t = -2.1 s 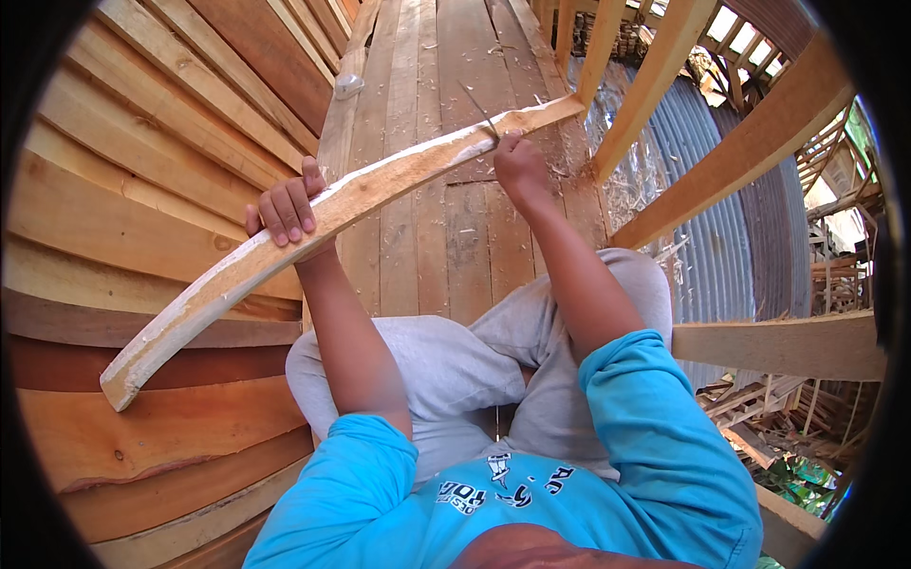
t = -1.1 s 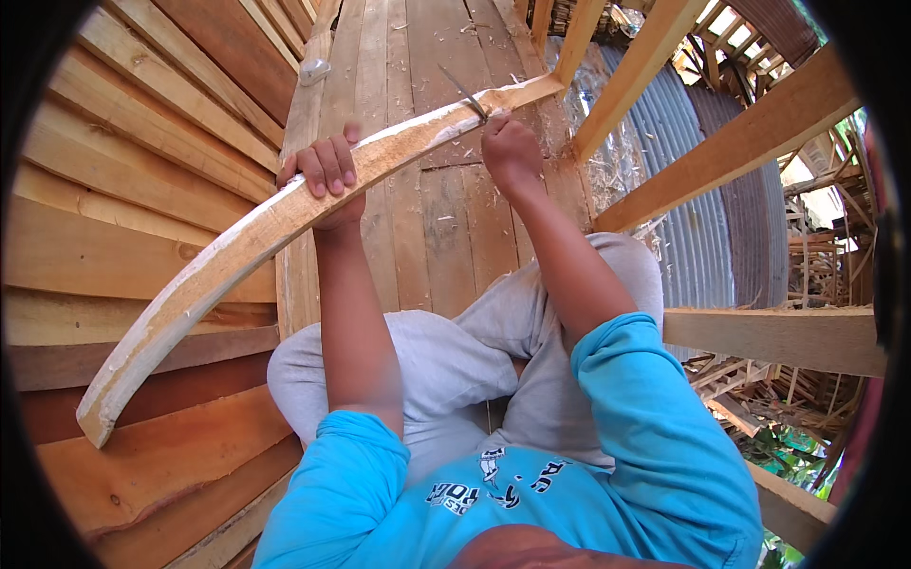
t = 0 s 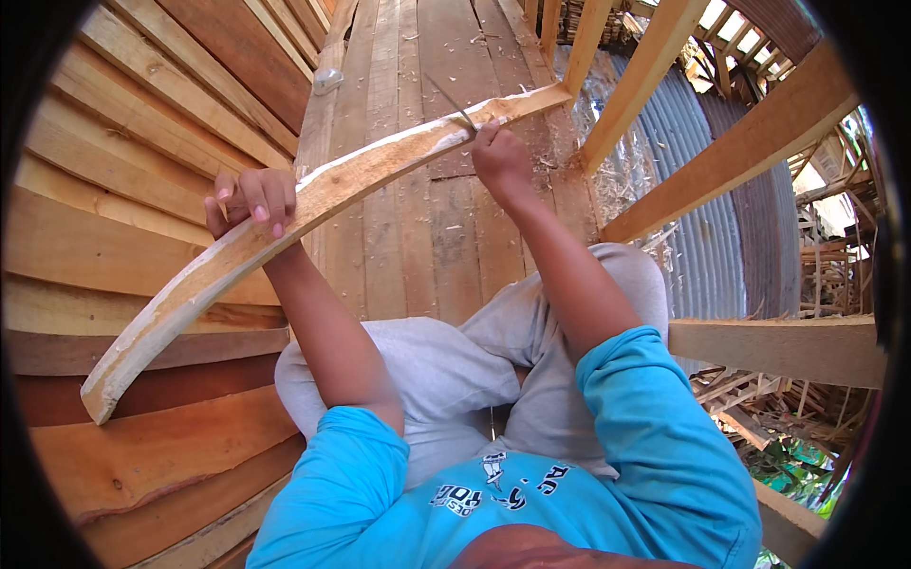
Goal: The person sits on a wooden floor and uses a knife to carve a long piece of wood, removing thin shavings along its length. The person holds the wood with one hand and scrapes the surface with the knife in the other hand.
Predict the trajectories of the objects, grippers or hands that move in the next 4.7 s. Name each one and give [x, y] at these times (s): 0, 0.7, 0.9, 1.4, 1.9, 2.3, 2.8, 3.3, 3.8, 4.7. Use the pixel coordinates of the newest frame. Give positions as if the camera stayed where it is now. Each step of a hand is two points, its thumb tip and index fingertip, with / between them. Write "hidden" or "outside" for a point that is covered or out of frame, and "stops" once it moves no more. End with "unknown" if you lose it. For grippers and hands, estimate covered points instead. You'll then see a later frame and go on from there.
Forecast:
long piece of wood with white edges: [327, 191] [325, 194] [326, 194] [327, 194] [306, 208] [305, 209] [311, 205] [317, 200] [315, 203] [321, 196]
left hand: [211, 197]/[225, 220] [232, 205]/[261, 246] [234, 198]/[256, 248] [265, 177]/[291, 223] [307, 151]/[328, 190] [342, 134]/[360, 170] [246, 183]/[278, 228] [312, 133]/[338, 158] [235, 183]/[263, 232] [295, 167]/[314, 210]

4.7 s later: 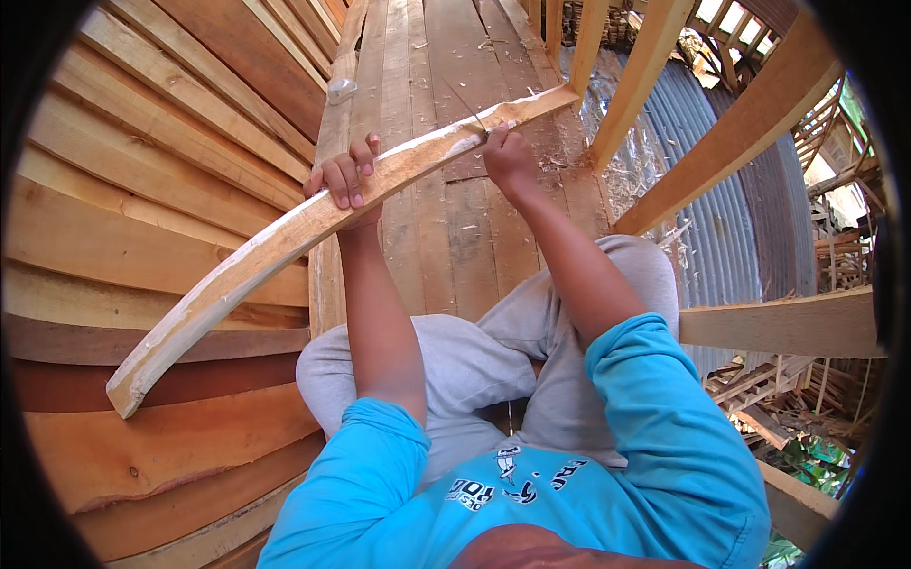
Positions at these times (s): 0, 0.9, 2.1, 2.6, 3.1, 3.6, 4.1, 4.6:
thin-bladed knife: [477, 118] [493, 120] [478, 124] [478, 123] [477, 124] [478, 123] [498, 118] [499, 122]
left hand: [317, 171]/[336, 211] [310, 168]/[339, 209] [230, 237]/[260, 277] [228, 232]/[254, 269] [230, 232]/[255, 267] [299, 180]/[324, 224] [301, 181]/[325, 225] [288, 185]/[317, 224]
right hand: [499, 125]/[496, 150] [522, 124]/[522, 152] [502, 128]/[500, 152] [499, 128]/[497, 151] [500, 126]/[497, 150] [503, 126]/[500, 152] [515, 129]/[513, 157] [523, 130]/[520, 155]

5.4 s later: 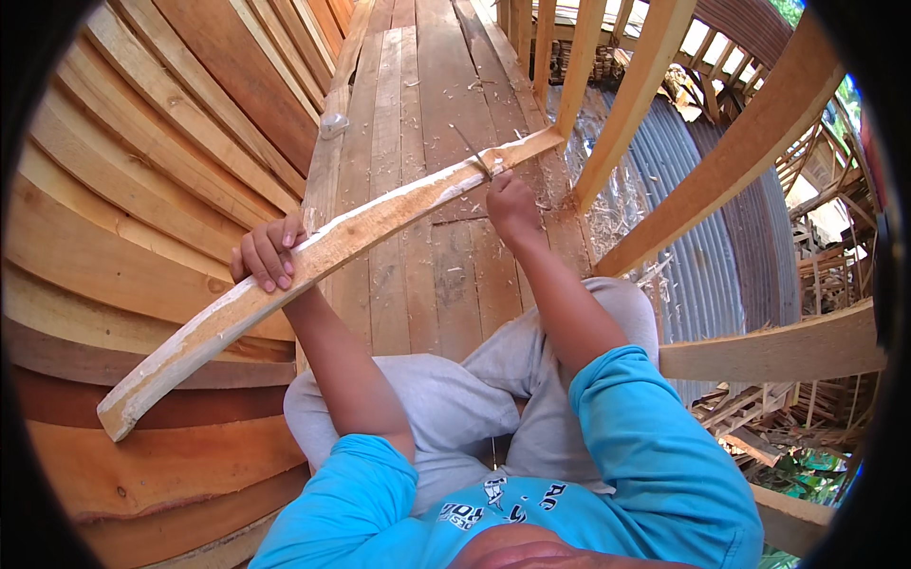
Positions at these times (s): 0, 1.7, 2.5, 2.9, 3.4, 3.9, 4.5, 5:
long piece of wood with white edges: [335, 240] [315, 242] [308, 248] [319, 248] [317, 213] [322, 236] [298, 236] [324, 236]
thin-bladed knife: [480, 161] [491, 157] [503, 157] [474, 168] [489, 155] [486, 157] [453, 168] [470, 145]
left hand: [230, 254]/[260, 296] [237, 309]/[227, 302] [253, 319]/[249, 234] [273, 213]/[297, 189] [281, 178]/[297, 217] [282, 203]/[294, 226] [234, 205]/[251, 249] [273, 204]/[288, 242]
right hand: [505, 172]/[503, 197] [511, 169]/[510, 197] [522, 167]/[521, 188] [499, 168]/[497, 191] [510, 170]/[505, 193] [513, 164]/[511, 189] [483, 166]/[485, 192] [481, 156]/[489, 190]

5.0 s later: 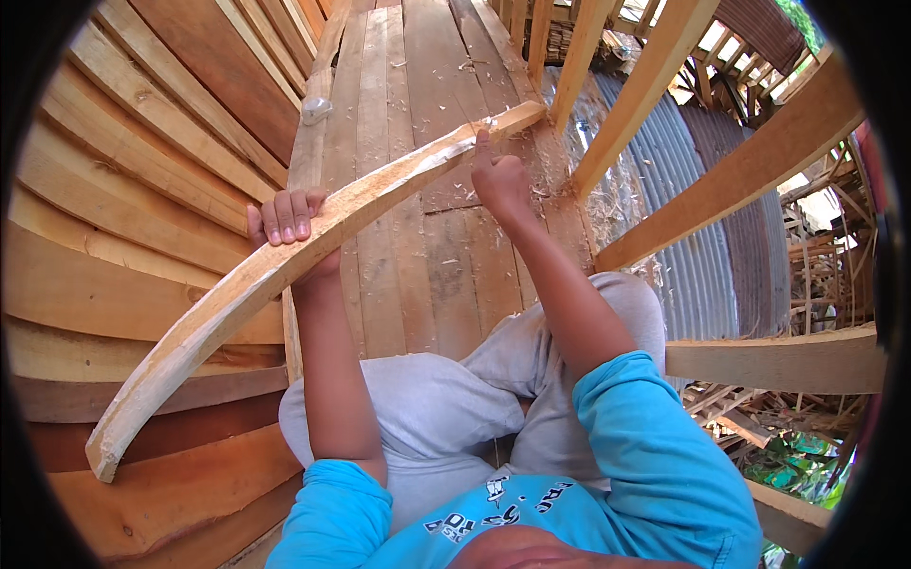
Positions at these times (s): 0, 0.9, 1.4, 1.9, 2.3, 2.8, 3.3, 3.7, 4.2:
long piece of wood with white edges: [313, 235] [326, 238] [289, 229] [307, 236] [311, 235] [319, 236] [302, 250] stops
thin-bladed knife: [471, 128] [495, 153] [511, 139] [489, 140] [506, 140] [544, 138] [486, 156] [460, 155] [502, 146]
left hand: [255, 200]/[274, 244] [243, 239]/[260, 253] [227, 196]/[260, 245] [218, 216]/[249, 253] [223, 217]/[250, 256] [226, 213]/[252, 256] [234, 247]/[256, 252] [225, 272]/[245, 280] [198, 283]/[225, 309]
right hand: [484, 140]/[491, 175] [495, 145]/[496, 184] [532, 152]/[525, 174] [518, 150]/[517, 177] [525, 150]/[522, 179] [545, 150]/[542, 179] [498, 157]/[492, 186] [502, 157]/[502, 185] [520, 149]/[519, 176]

